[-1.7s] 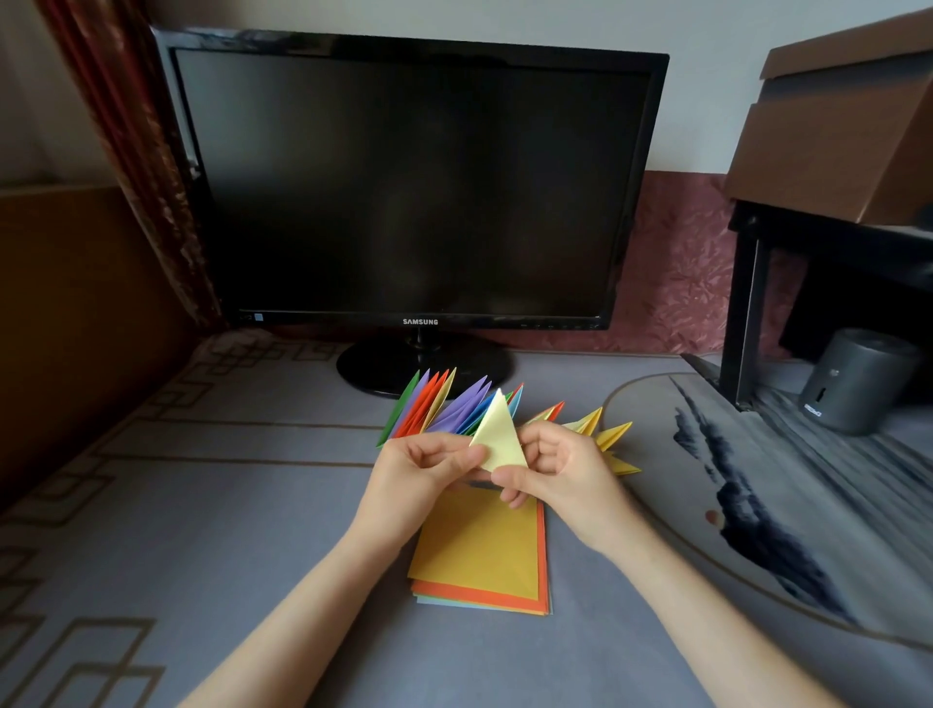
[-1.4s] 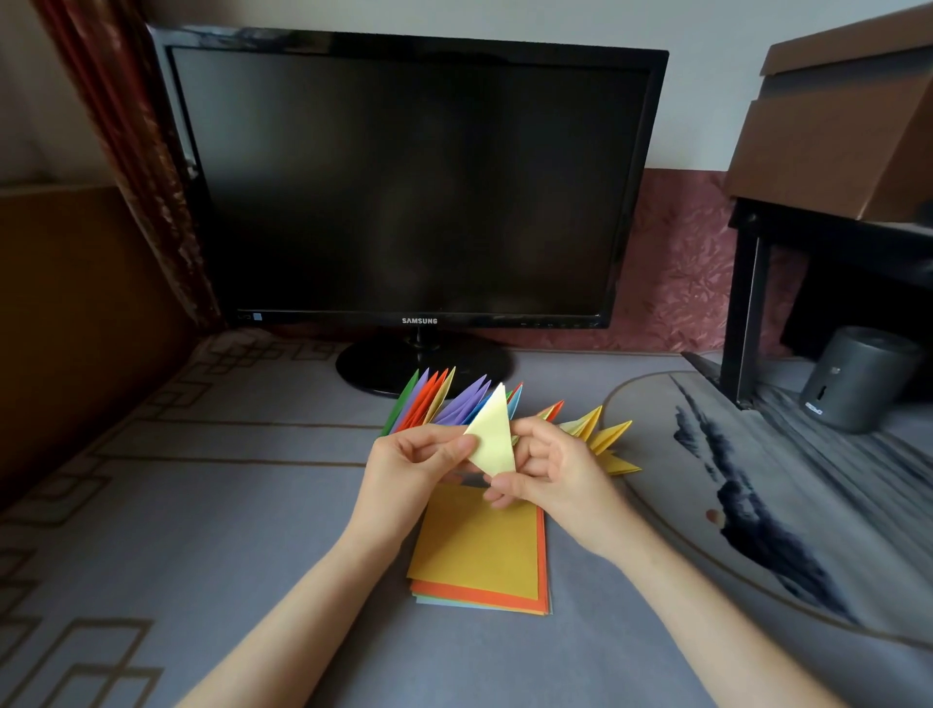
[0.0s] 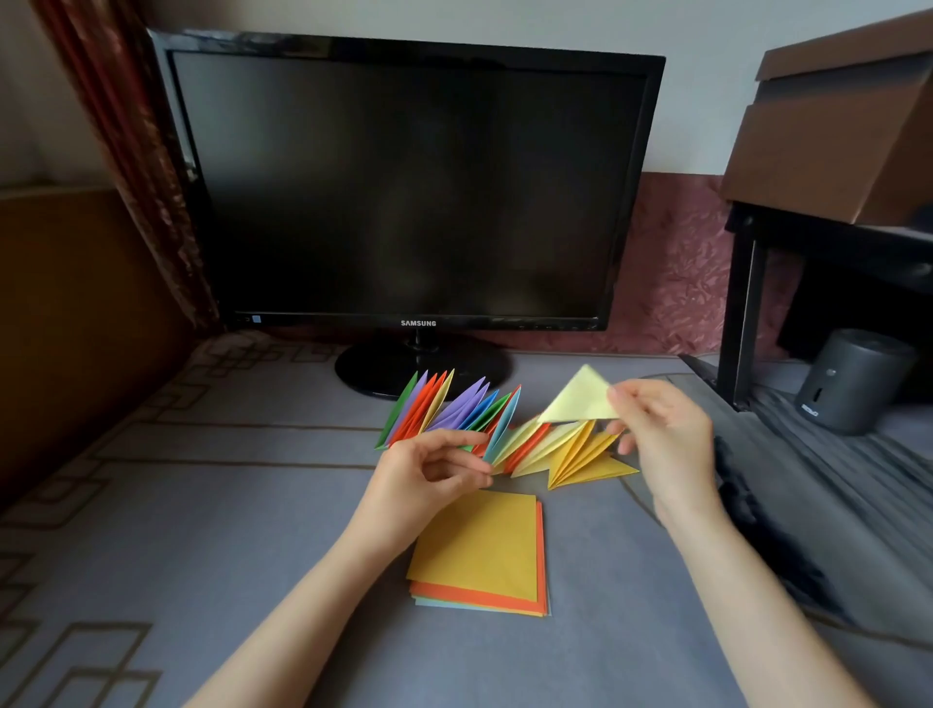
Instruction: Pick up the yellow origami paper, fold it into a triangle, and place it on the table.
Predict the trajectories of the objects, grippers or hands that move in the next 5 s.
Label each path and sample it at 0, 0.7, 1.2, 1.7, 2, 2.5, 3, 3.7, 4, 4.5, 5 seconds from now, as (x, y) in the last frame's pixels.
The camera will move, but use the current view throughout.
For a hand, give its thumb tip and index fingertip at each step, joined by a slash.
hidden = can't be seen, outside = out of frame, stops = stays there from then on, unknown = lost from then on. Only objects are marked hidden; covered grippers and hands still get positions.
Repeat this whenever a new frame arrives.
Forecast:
pale yellow folded paper triangle: (582, 400) (635, 449) (593, 466) (616, 438) stops
golden yellow origami paper: (475, 543) (476, 540) (474, 532) (478, 528) (483, 512) (494, 458) (487, 458) (497, 442) (496, 445) (498, 450) (511, 434)
left hand: (479, 474)/(489, 445) (506, 525)/(497, 485) (495, 519)/(501, 467) (489, 485)/(490, 433) (491, 468)/(475, 408) (474, 449)/(476, 440) (471, 451)/(479, 451) (513, 468)/(493, 439) (494, 480)/(482, 457) (501, 483)/(480, 473) (475, 458)/(458, 443)
right hand: (612, 394)/(609, 394) (663, 440)/(647, 440) (613, 424)/(608, 451) (540, 423)/(528, 420) (505, 468)/(508, 462) (531, 433)/(527, 414) (524, 483)/(497, 459) (513, 450)/(527, 421) (505, 458)/(512, 429) (498, 474)/(514, 456) (513, 458)/(522, 443)

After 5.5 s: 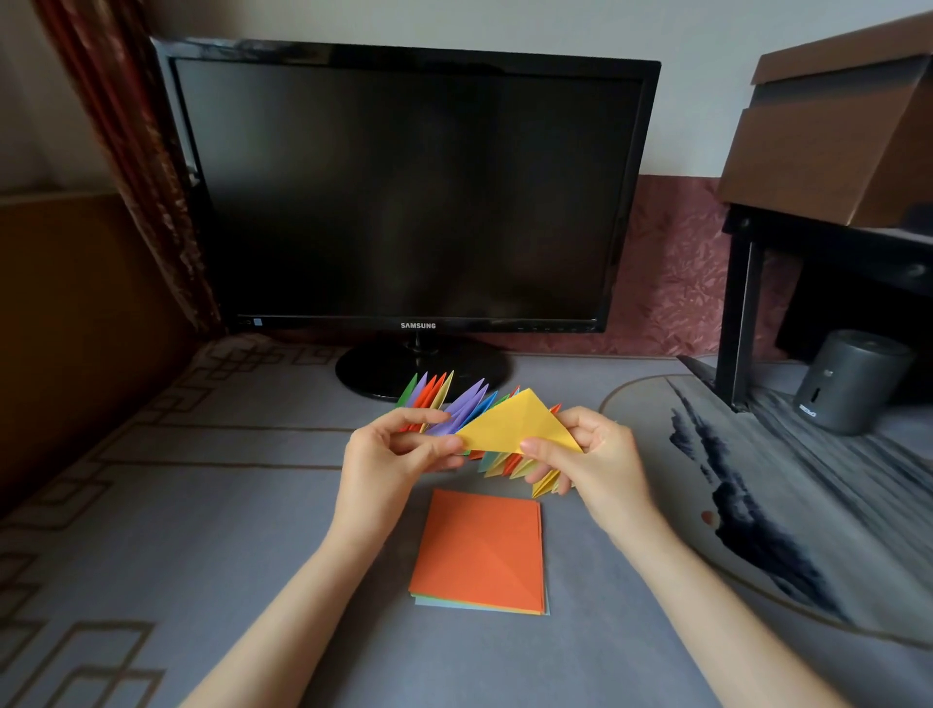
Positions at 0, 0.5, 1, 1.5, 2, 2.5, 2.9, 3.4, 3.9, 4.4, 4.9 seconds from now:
golden yellow origami paper: (519, 426) (506, 426) (484, 426) (469, 418) (458, 420) (483, 447) (498, 436) (499, 440) (498, 441) (488, 460) (501, 472)
left hand: (458, 440)/(449, 420) (488, 452)/(485, 454) (478, 448)/(458, 454) (464, 436)/(450, 437) (453, 431)/(449, 437) (478, 456)/(484, 453) (475, 443)/(491, 447) (488, 471)/(486, 454) (483, 460)/(480, 446) (469, 449)/(486, 437) (502, 481)/(491, 469)
right hand: (522, 442)/(532, 436) (508, 445)/(517, 437) (483, 472)/(494, 437) (483, 474)/(498, 416) (524, 422)/(521, 389) (500, 473)/(488, 462) (505, 460)/(514, 436) (494, 476)/(503, 431) (497, 477)/(497, 438) (502, 451)/(498, 412) (514, 451)/(522, 448)

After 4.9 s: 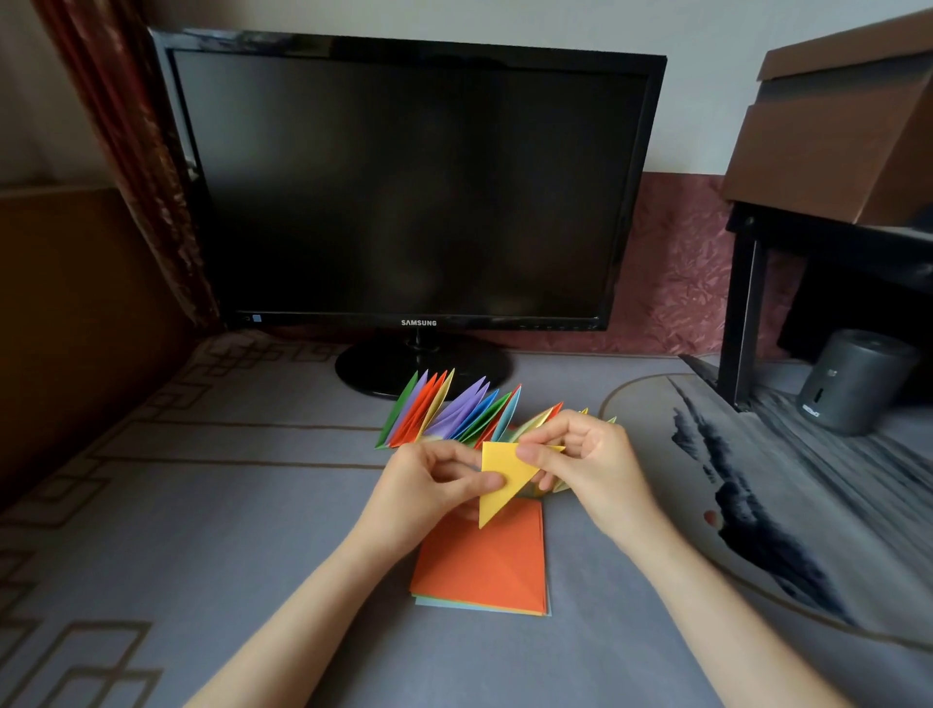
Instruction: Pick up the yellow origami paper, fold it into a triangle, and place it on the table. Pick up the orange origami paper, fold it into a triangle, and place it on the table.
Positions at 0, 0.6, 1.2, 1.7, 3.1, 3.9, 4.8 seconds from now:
golden yellow origami paper: (506, 473) (627, 382) (612, 464) (615, 438) stops
orange origami paper: (481, 553) (481, 553) (477, 547) (478, 538) (485, 451) (494, 446) (504, 441)
left hand: (503, 480)/(492, 468) (486, 475)/(492, 461) (507, 536)/(504, 480) (497, 517)/(500, 467) (475, 451)/(476, 450) (494, 479)/(479, 455) (485, 466)/(464, 451)
right hand: (515, 450)/(524, 447) (664, 391)/(656, 375) (631, 446)/(612, 446) (652, 391)/(612, 398) (507, 481)/(497, 465) (508, 460)/(512, 447) (508, 459)/(524, 455)

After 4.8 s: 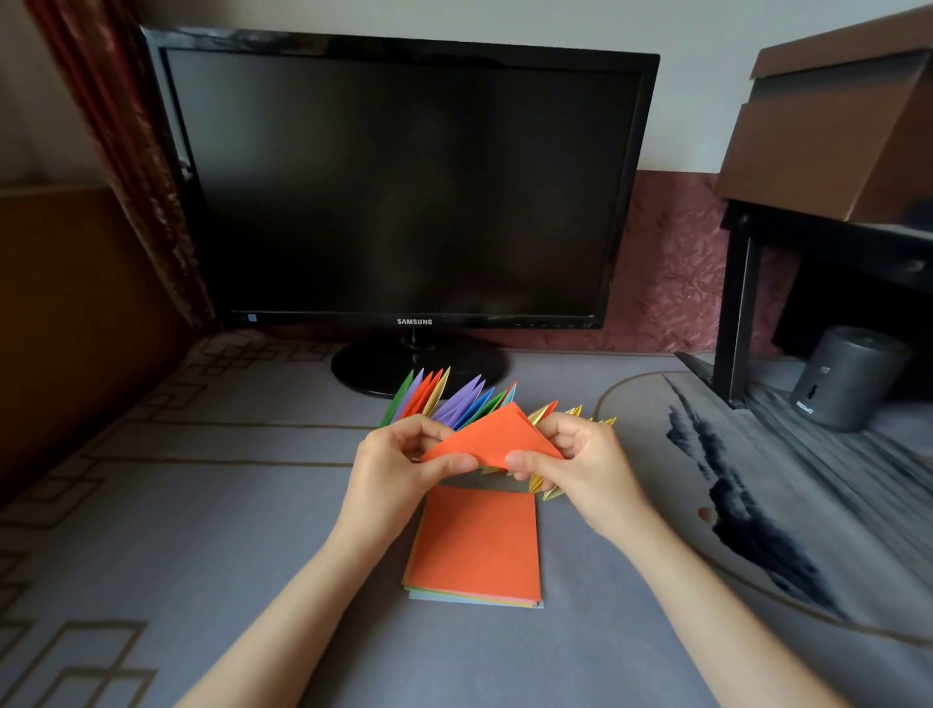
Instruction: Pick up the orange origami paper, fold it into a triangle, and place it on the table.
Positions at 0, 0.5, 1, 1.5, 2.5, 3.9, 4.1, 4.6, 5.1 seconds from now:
orange origami paper: (499, 439) (512, 424) (491, 430) (474, 423) (476, 442) (447, 424) (404, 435) (390, 469) (346, 471)
left hand: (481, 464)/(459, 449) (448, 429)/(455, 390) (480, 450)/(464, 450) (471, 443)/(455, 424) (466, 440)/(477, 442) (426, 412)/(434, 407) (389, 411)/(409, 412) (387, 448)/(386, 438) (408, 401)/(415, 406)
right hand: (503, 457)/(519, 453) (517, 443)/(528, 442) (491, 457)/(497, 441) (483, 468)/(496, 416) (493, 468)/(486, 452) (480, 480)/(487, 470) (489, 470)/(491, 468) (464, 522)/(467, 474) (483, 488)/(500, 479)

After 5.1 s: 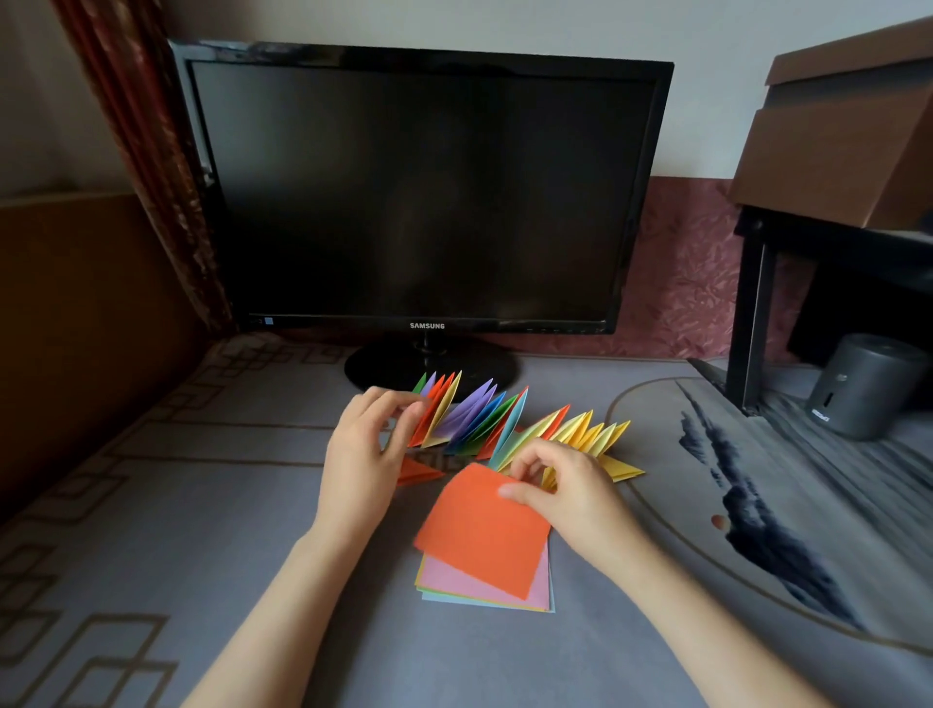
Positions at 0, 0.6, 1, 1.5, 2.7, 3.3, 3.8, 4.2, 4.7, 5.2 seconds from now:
orange origami paper: (487, 528) (489, 480) (477, 465) (492, 453) (512, 437) (517, 421) (492, 431) (460, 403) (487, 449) (502, 434)
left hand: (422, 404)/(428, 409) (480, 454)/(473, 448) (463, 437)/(462, 437) (465, 417)/(499, 456) (478, 457)/(456, 447) (470, 430)/(451, 394) (484, 450)/(462, 438) (452, 421)/(443, 412) (471, 447)/(478, 444) (482, 432)/(497, 444)
right hand: (495, 491)/(511, 482) (521, 439)/(510, 419) (515, 496)/(471, 466) (506, 458)/(516, 460) (518, 451)/(529, 448) (522, 450)/(527, 443) (489, 476)/(496, 449) (498, 473)/(505, 421) (539, 464)/(491, 432) (509, 456)/(518, 432)

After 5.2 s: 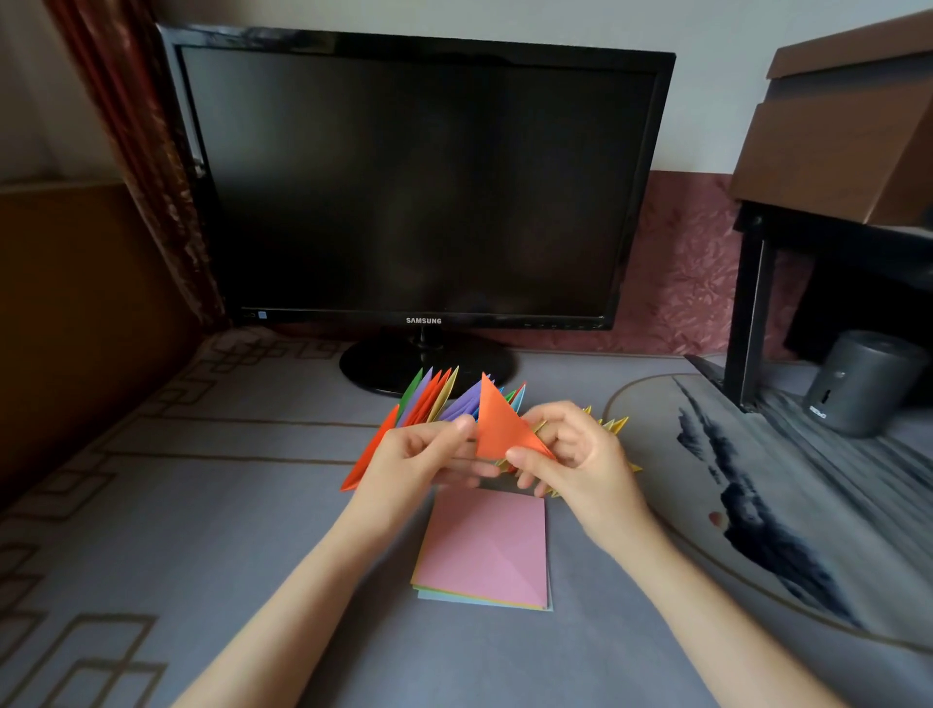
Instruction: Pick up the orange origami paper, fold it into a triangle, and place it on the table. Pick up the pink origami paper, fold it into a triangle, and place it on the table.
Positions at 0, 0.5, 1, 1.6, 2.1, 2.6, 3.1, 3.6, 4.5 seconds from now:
orange origami paper: (501, 431) (496, 431) (439, 412) (385, 456) (377, 466) (353, 439) stops
pink origami paper: (483, 547) (483, 547) (483, 547) (483, 547) (485, 542) (488, 535) (488, 472) (477, 443) (492, 445)
left hand: (480, 428)/(495, 441) (489, 447)/(485, 442) (414, 398)/(429, 397) (364, 434)/(367, 434) (362, 416)/(366, 410) (447, 415)/(462, 416) (483, 464)/(477, 449) (467, 442)/(470, 442) (491, 473)/(490, 450)
right hand: (507, 453)/(516, 428) (501, 462)/(500, 457) (496, 460)/(483, 439) (503, 465)/(486, 457) (479, 513)/(480, 466) (494, 491)/(505, 483) (516, 435)/(517, 428) (503, 476)/(484, 450) (508, 454)/(518, 449)

